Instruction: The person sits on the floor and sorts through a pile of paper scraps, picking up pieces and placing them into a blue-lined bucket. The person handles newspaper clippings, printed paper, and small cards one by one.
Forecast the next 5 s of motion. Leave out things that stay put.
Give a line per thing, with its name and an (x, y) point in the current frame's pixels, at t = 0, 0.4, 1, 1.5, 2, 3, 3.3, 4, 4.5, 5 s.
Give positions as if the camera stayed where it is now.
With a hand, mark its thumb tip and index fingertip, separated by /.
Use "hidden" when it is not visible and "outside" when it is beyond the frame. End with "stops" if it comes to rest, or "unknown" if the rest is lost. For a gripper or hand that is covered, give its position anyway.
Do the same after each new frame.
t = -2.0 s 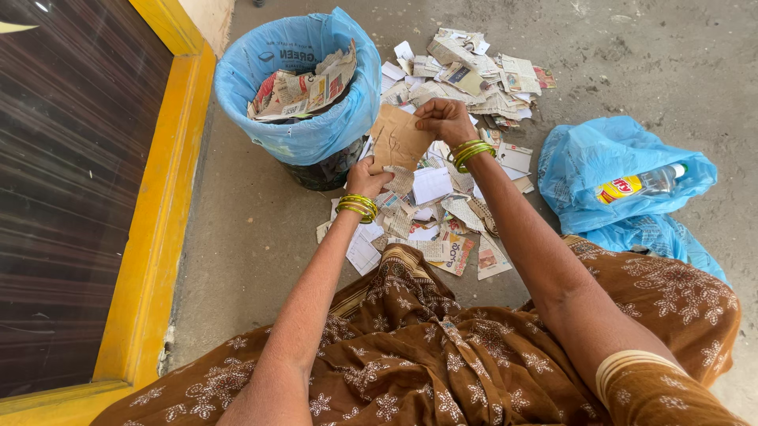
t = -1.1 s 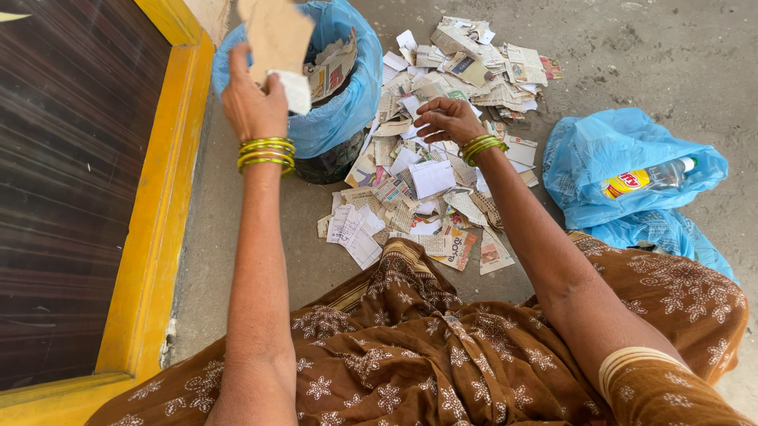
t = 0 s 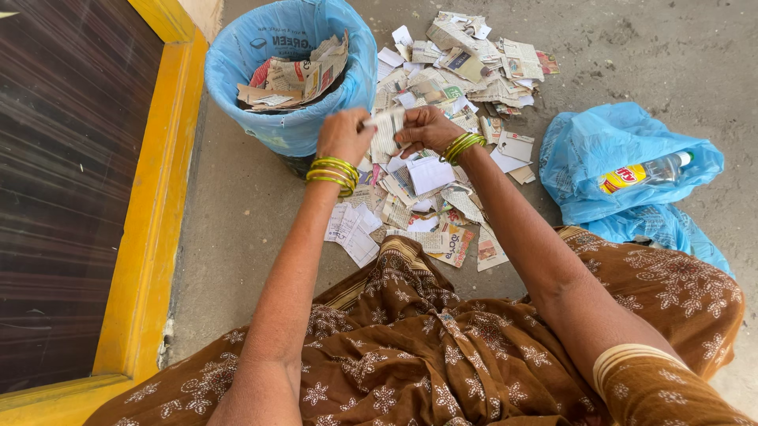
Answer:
small folded newspaper scrap: (385, 128) (275, 69) (285, 75) (285, 75) (285, 75) hidden hidden hidden hidden hidden
newspaper text clipping: hidden hidden (375, 193) (394, 132) (392, 136) (269, 69) (250, 67) (272, 83) (272, 83) hidden
plain white paper scrap: (360, 245) (360, 245) (360, 245) (360, 245) (360, 245) (360, 245) (359, 234) (373, 141) (360, 126) (273, 89)
left hand: (374, 127)/(370, 122) (265, 73)/(254, 64) (333, 78)/(330, 63) (381, 135)/(381, 138) (369, 134)/(369, 134) (275, 78)/(248, 48) (295, 83)/(279, 58) (357, 150)/(356, 140) (350, 122)/(342, 118) (256, 89)/(226, 63)
right hand: (400, 137)/(391, 129) (393, 178)/(385, 173) (387, 193)/(389, 188) (399, 130)/(402, 128) (401, 129)/(400, 127) (367, 224)/(336, 226) (366, 213)/(352, 209) (386, 149)/(380, 131) (379, 150)/(374, 139) (384, 221)/(357, 213)

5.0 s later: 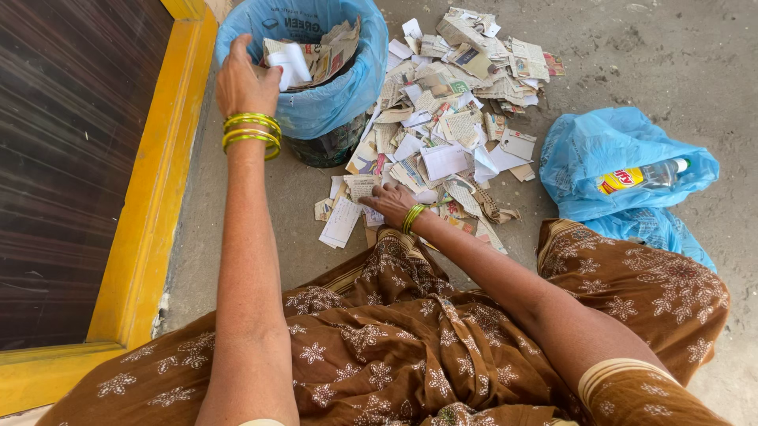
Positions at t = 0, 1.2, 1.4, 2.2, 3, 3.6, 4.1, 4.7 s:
white handwritten paper scrap: (373, 213) (277, 64) (284, 58) (290, 83) stops
large beige newspaper clipping: hidden hidden (362, 155) (373, 145) (330, 116) (322, 112) (314, 60) (318, 58)
white lined paper slip: (341, 222) (341, 222) (341, 222) (341, 222) (341, 222) (341, 222) (341, 222) (361, 199)
left hand: (272, 63)/(244, 34) (275, 70)/(249, 46) (284, 73)/(247, 37) (372, 133)/(364, 117) (310, 85)/(318, 76) (288, 66)/(290, 48) (332, 197)/(320, 195) (360, 196)/(353, 192)
right hand: (387, 208)/(361, 198) (376, 185)/(367, 175) (373, 193)/(355, 168) (393, 133)/(387, 124) (369, 157)/(363, 143) (325, 124)/(322, 117) (324, 50)/(322, 28) (367, 141)/(360, 136)

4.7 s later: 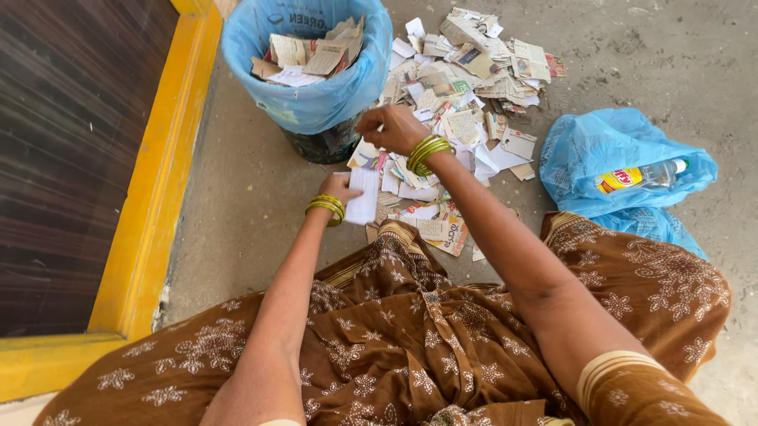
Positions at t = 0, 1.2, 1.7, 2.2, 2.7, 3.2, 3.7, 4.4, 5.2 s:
white lined paper slip: (362, 195) (303, 30) (305, 41) stops
left hand: (361, 193)/(355, 189) (306, 57)/(296, 31) (374, 94)/(376, 79) (373, 131)/(377, 121) (375, 158)/(366, 150) (360, 130)/(367, 142) (381, 155)/(378, 146) (372, 155)/(375, 127) (359, 155)/(361, 137)
right hand: (369, 138)/(363, 132) (386, 146)/(383, 141) (387, 205)/(373, 175) (383, 210)/(363, 179) (384, 164)/(385, 158) (393, 143)/(389, 140) (381, 150)/(378, 148) (377, 139)/(375, 141) (397, 137)/(399, 134)

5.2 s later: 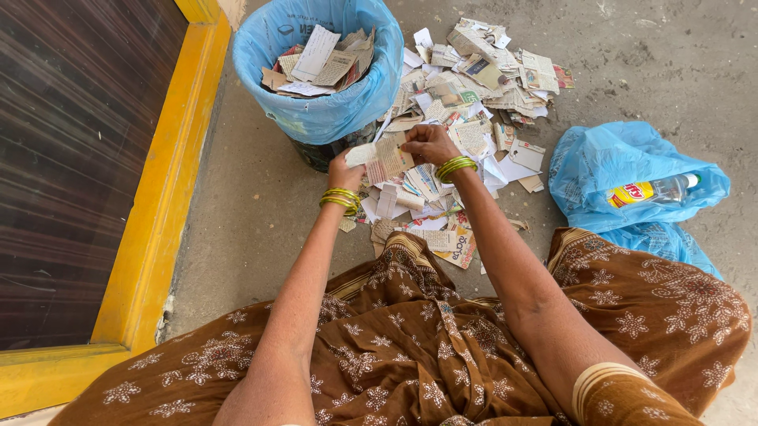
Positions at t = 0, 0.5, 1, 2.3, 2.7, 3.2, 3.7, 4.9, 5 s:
creased newspaper scrap: (381, 157) (394, 156) (418, 118) hidden hidden hidden hidden hidden hidden
small white card: hidden hidden hidden (359, 122) (346, 75) stops
newspaper scrap with red label: hidden hidden hidden hidden hidden (394, 176) (390, 133) (273, 66) (277, 81)
left hand: (364, 164)/(365, 146) (374, 160)/(379, 159) (397, 129)/(399, 124) (331, 79)/(329, 76) (288, 73)/(289, 56) (350, 77)/(359, 63) (375, 102)/(370, 107) (343, 79)/(324, 51) (346, 76)/(332, 47)
right hand: (403, 147)/(405, 145) (408, 157)/(404, 150) (429, 121)/(424, 110) (370, 112)/(366, 104) (371, 113)/(374, 113) (399, 167)/(401, 168) (401, 137)/(397, 118) (366, 210)/(363, 183) (365, 201)/(365, 170)

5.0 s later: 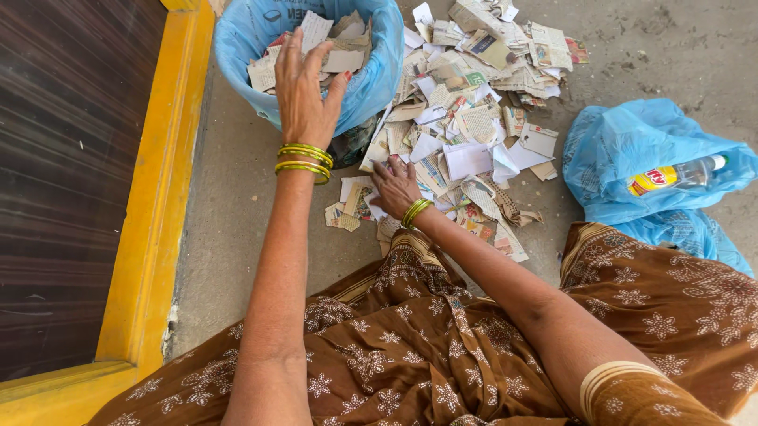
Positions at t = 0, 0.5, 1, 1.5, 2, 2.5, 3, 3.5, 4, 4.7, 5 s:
newspaper scrap with orange and purple picture: (375, 156) (384, 130) (358, 74) (271, 63) (284, 77) stops
white rectangular note paper: hidden hidden hidden hidden hidden hidden (418, 175) (438, 171) (466, 223) stops
newspaper scrap with teal stripe: hidden hidden hidden hidden hidden hidden hidden (401, 148) (405, 129) (425, 137) (414, 141)
left hand: (344, 75)/(327, 42) (389, 129)/(379, 86) (334, 68)/(329, 54) (321, 82)/(317, 66) (410, 125)/(413, 112) (416, 139)/(422, 125) (410, 146)/(410, 124) (382, 133)/(379, 131) (376, 123)/(367, 121) (404, 128)/(402, 122) (399, 137)/(409, 122)
right hand: (369, 203)/(368, 169) (400, 135)/(392, 117) (420, 100)/(415, 89) (396, 164)/(390, 158) (410, 190)/(401, 174) (404, 186)/(399, 172) (421, 157)/(418, 152) (444, 149)/(438, 141) (418, 123)/(419, 124) (421, 113)/(425, 111) (423, 116)/(426, 111)

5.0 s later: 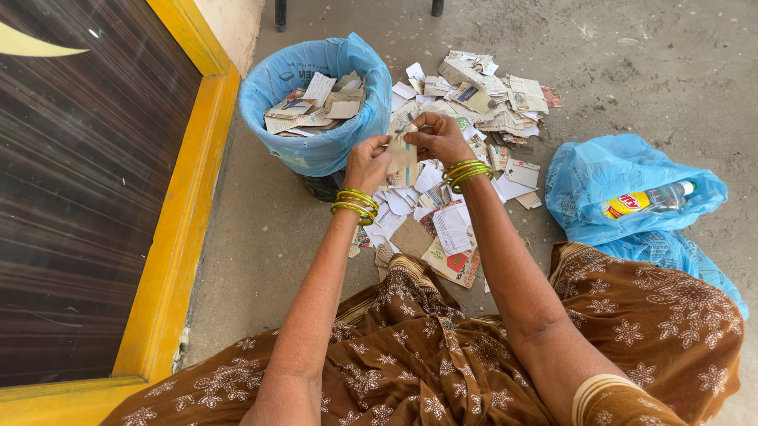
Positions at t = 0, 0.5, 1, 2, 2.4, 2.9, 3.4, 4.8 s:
newspaper scrap with teal stripe: (402, 156) (402, 155) (406, 144) (290, 110) (298, 116) (308, 122) (308, 122) hidden
brown cardboard strip: (412, 238) (412, 238) (412, 238) (397, 231) (392, 228) (396, 181) (388, 154) hidden
left hand: (388, 154)/(397, 142) (406, 150)/(404, 145) (374, 139)/(381, 133) (338, 112)/(313, 122) (324, 95)/(317, 93) (396, 193)/(404, 148) (380, 139)/(367, 149) (345, 111)/(339, 90)
right hand: (408, 136)/(410, 131) (406, 139)/(407, 135) (438, 127)/(435, 121) (399, 250)/(407, 219) (397, 225)/(397, 212) (406, 167)/(404, 154) (402, 144)/(405, 137) (421, 208)/(415, 205)

